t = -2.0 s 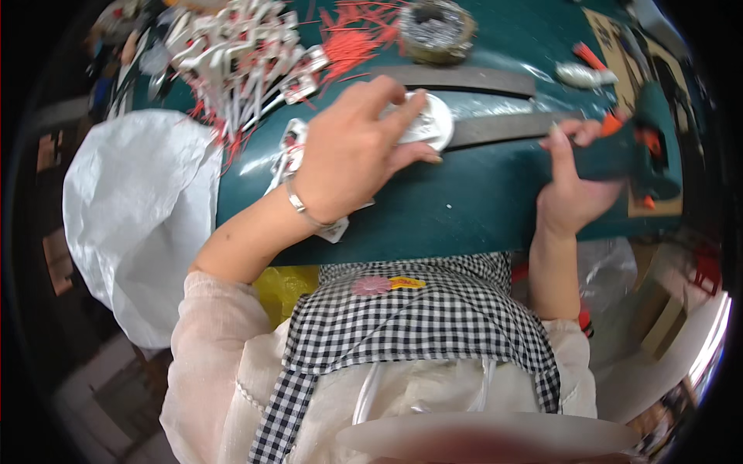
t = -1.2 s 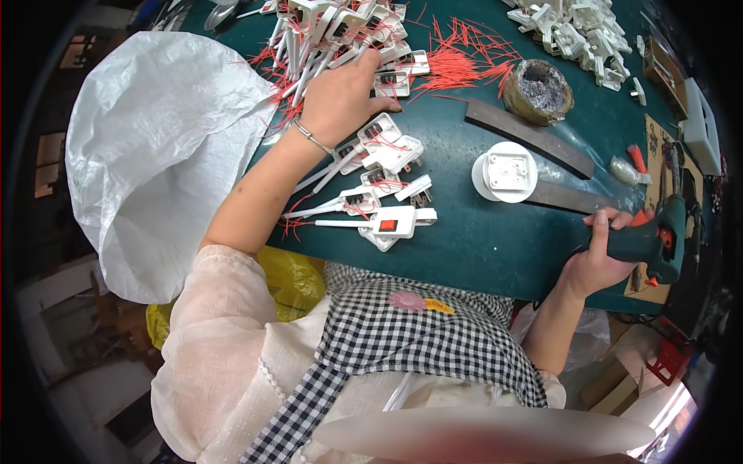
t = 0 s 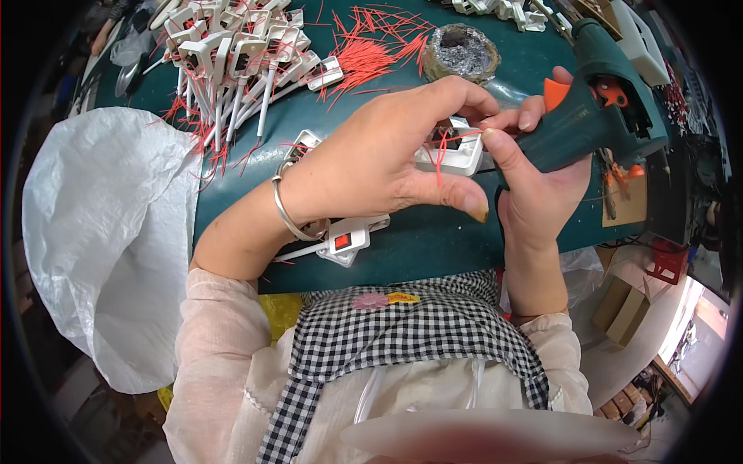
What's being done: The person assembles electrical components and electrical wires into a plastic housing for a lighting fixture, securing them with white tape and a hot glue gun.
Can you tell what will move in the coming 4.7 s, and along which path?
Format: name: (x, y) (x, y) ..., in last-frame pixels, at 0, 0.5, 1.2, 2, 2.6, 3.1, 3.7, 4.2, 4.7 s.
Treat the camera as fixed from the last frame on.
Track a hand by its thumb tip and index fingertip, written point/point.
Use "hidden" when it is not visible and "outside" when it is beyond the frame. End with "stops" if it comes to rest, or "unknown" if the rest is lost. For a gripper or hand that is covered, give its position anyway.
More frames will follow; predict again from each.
green soldering gun with orange trigger: (604, 102) (599, 111) (575, 106) (627, 206) (580, 172) (641, 228) (622, 220) stops
white switch housing with red wires: (450, 148) (444, 139) (438, 116) hidden hidden hidden hidden hidden hidden
left hand: (475, 228)/(495, 109) (480, 182)/(470, 106) (449, 146)/(459, 135) (418, 164)/(426, 160) (440, 140)/(447, 132) (445, 141)/(450, 137) (447, 139)/(448, 137) (447, 138)/(451, 135) (445, 146)/(451, 140)
right hand: (486, 137)/(555, 72) (481, 137)/(551, 81) (484, 141)/(534, 88) (572, 243)/(589, 176) (508, 197)/(542, 143) (598, 289)/(600, 222) (587, 280)/(583, 231) (587, 276)/(587, 240) (585, 275)/(588, 245)

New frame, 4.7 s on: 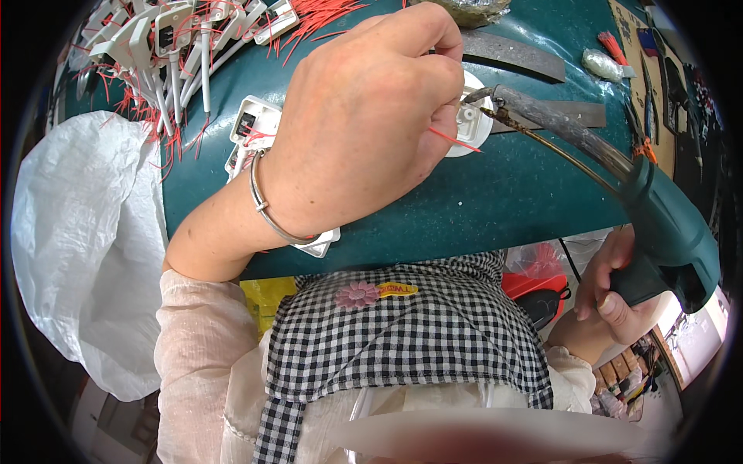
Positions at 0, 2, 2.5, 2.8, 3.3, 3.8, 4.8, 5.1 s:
green soldering gun with orange trigger: (668, 230) (677, 214) (672, 208) (674, 211) (677, 213) (677, 216) (688, 242) (686, 244)
right hand: (610, 297)/(616, 246) (620, 294)/(626, 222) (620, 291)/(624, 222) (616, 291)/(625, 221) (618, 297)/(628, 217) (620, 299)/(625, 218) (631, 310)/(642, 232) (626, 314)/(639, 233)

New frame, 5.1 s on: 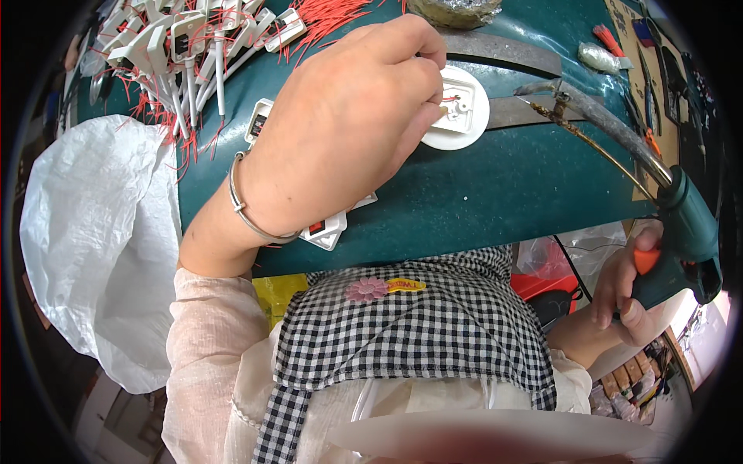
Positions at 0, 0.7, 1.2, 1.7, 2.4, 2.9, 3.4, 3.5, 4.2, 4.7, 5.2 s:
green soldering gun with orange trigger: (690, 230) (668, 242) (661, 237) (665, 241) (668, 244) (665, 247) (665, 250) (666, 253) (693, 258) (692, 214) (584, 86)
left hand: (430, 106)/(430, 90) (468, 97)/(459, 92) (441, 94)/(437, 80) (480, 103)/(474, 96) unknown
right hand: (632, 304)/(642, 223) (607, 318)/(620, 238) (597, 311)/(610, 243) (597, 315)/(614, 271) (594, 318)/(616, 252) (588, 320)/(604, 279) (586, 318)/(611, 277) (589, 322)/(613, 281) (612, 333)/(644, 231) (609, 253)/(643, 155) (469, 143)/(515, 84)

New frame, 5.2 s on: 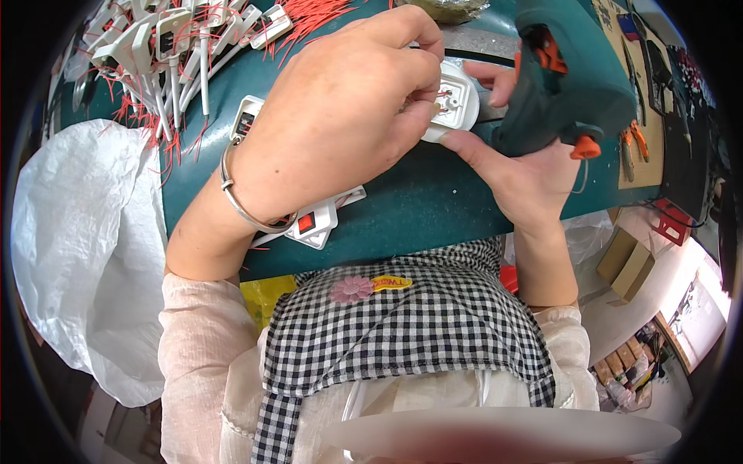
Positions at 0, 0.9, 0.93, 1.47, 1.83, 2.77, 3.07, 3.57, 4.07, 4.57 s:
green soldering gun with orange trigger: (567, 75) (641, 85) (657, 87) outside hidden (620, 82) (651, 126) (644, 125) (645, 120) (646, 115)
white square plastic base plate: (449, 100) (425, 97) (426, 97) (361, 128) (290, 115) hidden hidden hidden hidden hidden
white switch housing with red wires: (416, 93) (373, 70) (377, 66) (253, 114) (253, 136) hidden hidden hidden hidden hidden
white square plastic base plate: hidden hidden hidden hidden hidden (452, 59) (411, 95) (396, 93) (399, 92) (405, 96)
left hand: (437, 94)/(425, 85) (388, 85)/(423, 44) (384, 86)/(417, 44) (283, 150)/(280, 66) (238, 167)/(241, 127) (453, 67)/(465, 12) (411, 87)/(440, 67) (399, 84)/(433, 59) stops
right hand: (453, 134)/(499, 74) (527, 101)/(581, 70) (552, 94)/(606, 64) unknown

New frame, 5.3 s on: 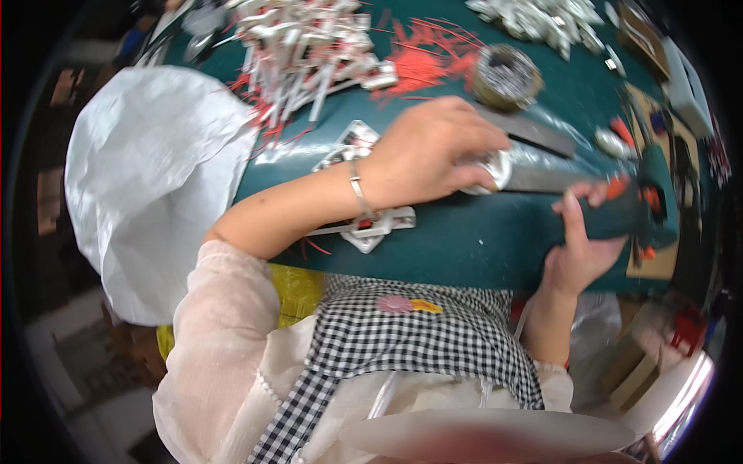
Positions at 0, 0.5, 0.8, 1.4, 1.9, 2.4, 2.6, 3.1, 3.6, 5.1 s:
green soldering gun with orange trigger: (648, 203) (653, 205) (647, 199) (654, 171) (623, 140) (606, 134) (603, 135) (650, 236) (644, 270) (645, 225)
white switch housing with red wires: hidden (272, 41) (273, 41) (379, 51) (468, 150) (459, 122) (463, 124) (461, 131) (464, 132) (472, 124)
left hand: (481, 177)/(505, 140) (256, 58)/(220, 34) (285, 50)/(259, 22) (385, 73)/(406, 15) (464, 168)/(499, 130) (471, 160)/(485, 141) (472, 161)/(483, 147) (472, 159)/(475, 146) (499, 132)/(498, 129) (474, 147)/(477, 145)
right hand: (565, 196)/(615, 170) (581, 202)/(624, 180) (572, 200)/(616, 175) (555, 182)/(614, 143) (508, 166)/(574, 109) (503, 165)/(564, 114) (500, 169)/(559, 118) (590, 277)/(613, 208) (596, 322)/(609, 261) (607, 290)/(610, 254)

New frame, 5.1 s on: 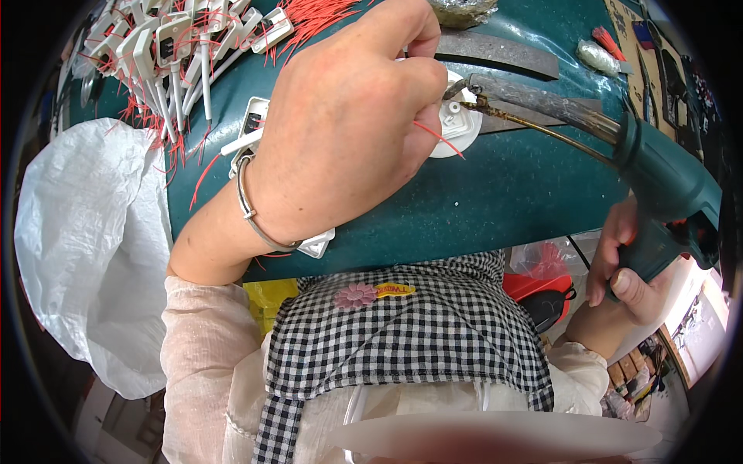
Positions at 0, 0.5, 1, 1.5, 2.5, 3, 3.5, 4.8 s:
green soldering gun with orange trigger: (668, 186) (667, 180) (668, 183) (681, 195) (671, 154) (669, 138) (676, 134) (698, 164)
right hand: (623, 274)/(621, 211) (624, 271)/(625, 220) (625, 260)/(626, 202) (639, 282)/(631, 196) (643, 258)/(629, 188) (652, 248)/(637, 186) (661, 253)/(654, 196) (676, 268)/(664, 170)

